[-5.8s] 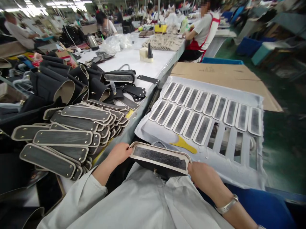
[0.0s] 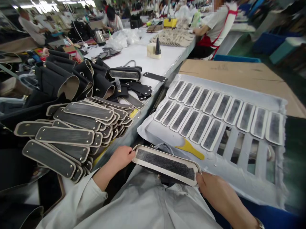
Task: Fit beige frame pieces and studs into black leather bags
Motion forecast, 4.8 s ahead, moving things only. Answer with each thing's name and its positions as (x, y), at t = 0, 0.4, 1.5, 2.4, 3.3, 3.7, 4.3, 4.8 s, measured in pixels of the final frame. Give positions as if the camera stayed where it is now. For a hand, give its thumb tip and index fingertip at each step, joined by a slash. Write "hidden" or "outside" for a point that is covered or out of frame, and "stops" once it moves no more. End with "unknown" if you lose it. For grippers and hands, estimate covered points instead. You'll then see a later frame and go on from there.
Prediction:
black leather bag with beige-edged panel: (165, 166) (166, 166) (166, 166) (165, 166) (165, 166) (165, 165) (161, 166) (158, 164)
left hand: (133, 151)/(129, 160) (137, 151)/(132, 159) (134, 152)/(132, 157) (140, 147)/(137, 153) (136, 152)/(139, 148) (139, 153)/(141, 149) (139, 154)/(139, 150) (138, 153)/(137, 148)

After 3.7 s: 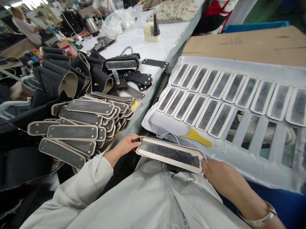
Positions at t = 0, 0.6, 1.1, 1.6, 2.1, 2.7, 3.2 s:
black leather bag with beige-edged panel: (170, 155) (166, 156) (163, 154) stops
left hand: (143, 144)/(145, 141) (143, 146)/(143, 142) (142, 144)/(141, 139) (188, 170)/(195, 165) stops
right hand: (208, 167)/(207, 172) (205, 164)/(211, 179) (206, 176)/(205, 179) (208, 160)/(203, 179) (204, 167)/(206, 179) (206, 159)/(203, 175) (204, 167)/(204, 176)

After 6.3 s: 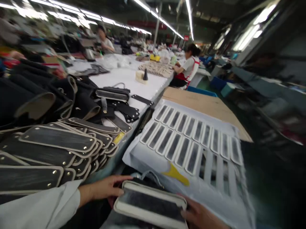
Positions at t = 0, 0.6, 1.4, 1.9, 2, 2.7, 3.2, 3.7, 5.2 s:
black leather bag with beige-edged panel: (150, 204) (147, 211) (154, 220) (157, 227) (157, 228) (158, 227) (157, 223) (151, 219) (150, 221)
left hand: (123, 195)/(132, 179) (124, 200)/(128, 184) (164, 206)/(176, 206) (173, 215)/(177, 215) (172, 215)/(176, 215) (177, 214)/(172, 217) (177, 213)/(174, 213) (162, 205)/(161, 203) (138, 200)/(142, 196)
right hand: (178, 213)/(172, 195) (184, 226)/(177, 202) (186, 210)/(179, 209) (188, 215)/(184, 219) (187, 216)/(183, 219) (190, 227)/(187, 227) (179, 217)/(178, 214) (173, 211)/(164, 201) (147, 204)/(145, 207)

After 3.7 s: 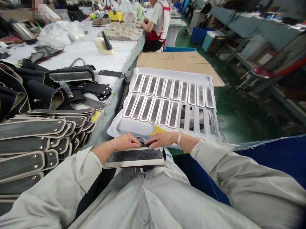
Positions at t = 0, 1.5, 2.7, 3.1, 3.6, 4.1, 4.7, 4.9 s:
left hand: (141, 147)/(143, 148) (121, 149)/(126, 147) (112, 149)/(117, 148) (111, 150)/(117, 147) (112, 148)/(117, 146) (144, 165)/(146, 164) (144, 162)/(146, 163) (144, 160)/(145, 163)
right hand: (151, 148)/(145, 145) (127, 149)/(130, 153) (109, 148)/(116, 151) (111, 149)/(116, 152) (148, 143)/(144, 145) (158, 165)/(155, 164) (158, 160)/(156, 161) (157, 157)/(156, 160)

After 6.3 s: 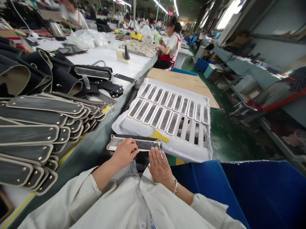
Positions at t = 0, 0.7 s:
left hand: (138, 150)/(136, 153) (125, 148)/(123, 151)
right hand: (149, 165)/(148, 152) (137, 166)/(138, 150)

